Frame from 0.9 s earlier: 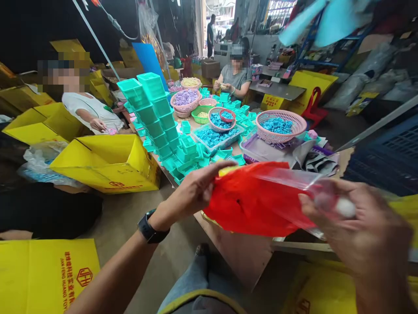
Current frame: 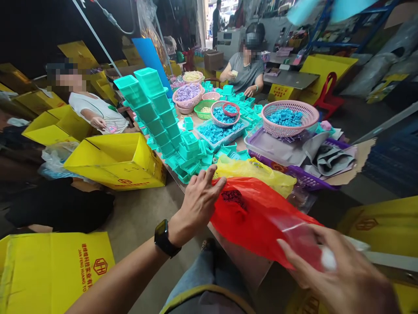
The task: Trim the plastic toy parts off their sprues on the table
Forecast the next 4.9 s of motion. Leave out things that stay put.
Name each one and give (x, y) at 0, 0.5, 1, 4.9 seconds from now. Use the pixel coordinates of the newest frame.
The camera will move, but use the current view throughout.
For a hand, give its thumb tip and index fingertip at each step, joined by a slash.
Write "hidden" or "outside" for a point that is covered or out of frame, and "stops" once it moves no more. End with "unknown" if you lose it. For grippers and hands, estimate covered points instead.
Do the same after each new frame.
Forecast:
red plastic bag of toy parts: (258, 218) (265, 213) (261, 207) (242, 210)
clear plastic container: (313, 246) (328, 240) hidden (277, 209)
left hand: (207, 191)/(225, 177) (245, 189)/(253, 181) (227, 215)/(231, 225) (224, 213)/(227, 215)
right hand: (284, 243)/(301, 229) (313, 241)/(344, 231) unknown

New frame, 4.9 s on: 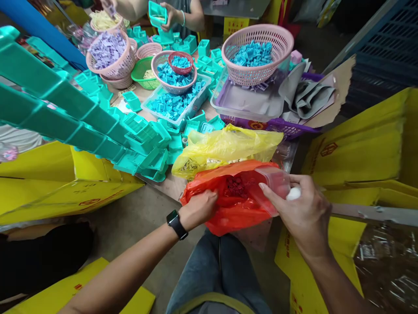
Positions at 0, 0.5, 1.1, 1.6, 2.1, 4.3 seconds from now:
red plastic bag of toy parts: (234, 197) (227, 203) (226, 201) (219, 209) (226, 210) (262, 228)
clear plastic container: (276, 185) (264, 201) (252, 210) (253, 214) (244, 211) (279, 231)
left hand: (215, 205)/(219, 205) (211, 198)/(207, 204) (215, 179)/(211, 182) (201, 202)/(201, 205) (205, 201)/(205, 199) (321, 242)/(300, 214)
right hand: (264, 183)/(284, 182) (264, 197)/(283, 193) (255, 223)/(273, 215) (244, 221)/(257, 208) (235, 224)/(248, 219) (276, 213)/(259, 211)

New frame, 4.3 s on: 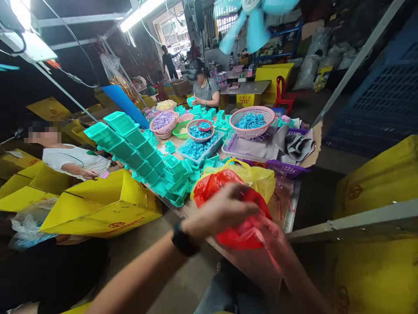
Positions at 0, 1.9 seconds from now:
red plastic bag of toy parts: (234, 208) (220, 225)
clear plastic container: (261, 234) (222, 154)
left hand: (261, 215)/(255, 205) (214, 177)/(227, 130)
right hand: (255, 216)/(251, 222) (226, 118)/(220, 141)

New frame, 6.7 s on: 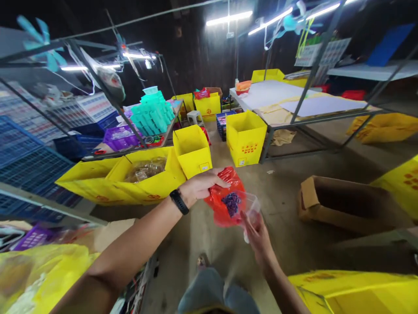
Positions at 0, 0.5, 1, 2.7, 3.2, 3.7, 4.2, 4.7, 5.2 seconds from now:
red plastic bag of toy parts: (226, 197) (161, 210) (109, 227) (100, 231) (92, 243) (72, 268) (77, 263) (62, 271) (56, 265)
clear plastic container: (248, 211) (183, 213) (141, 215) (123, 225) (120, 239) (113, 247) (119, 245) (109, 255) (98, 256)
left hand: (232, 190)/(234, 179) (167, 192)/(161, 190) (85, 218)/(83, 216) (103, 241)/(99, 245) (92, 258)/(90, 262) (39, 307)/outside (93, 261)/(89, 266) (44, 295)/(41, 313) (60, 283)/(43, 285)

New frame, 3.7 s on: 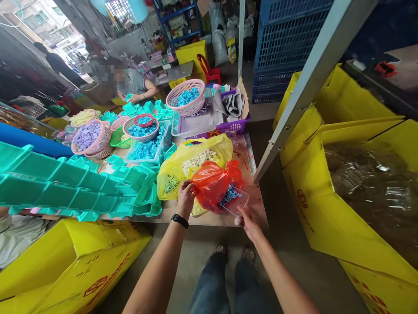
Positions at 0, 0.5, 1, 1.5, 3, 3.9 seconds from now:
red plastic bag of toy parts: (216, 184) (219, 183) (212, 182) (215, 176) (219, 180) (224, 181)
clear plastic container: (234, 201) (236, 204) (228, 199) (225, 195) (257, 210) (257, 210)
left hand: (193, 184)/(189, 183) (221, 197)/(217, 196) (197, 188)/(190, 190) (204, 191)/(202, 181) (200, 191)/(209, 181) (200, 187)/(208, 179)
right hand: (237, 206)/(239, 209) (236, 209)/(236, 204) (232, 206)/(231, 203) (230, 206)/(229, 204) (235, 193)/(231, 189) (228, 187)/(229, 188)

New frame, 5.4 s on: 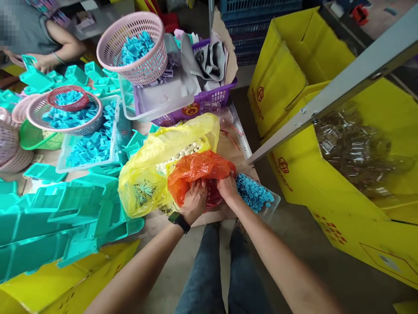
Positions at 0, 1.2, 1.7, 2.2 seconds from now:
left hand: (203, 196)/(205, 182) (187, 206)/(192, 212) (190, 203)/(197, 209) (203, 203)/(207, 210)
right hand: (217, 180)/(212, 171) (209, 176)/(207, 168) (199, 168)/(200, 166) (224, 186)/(225, 192)

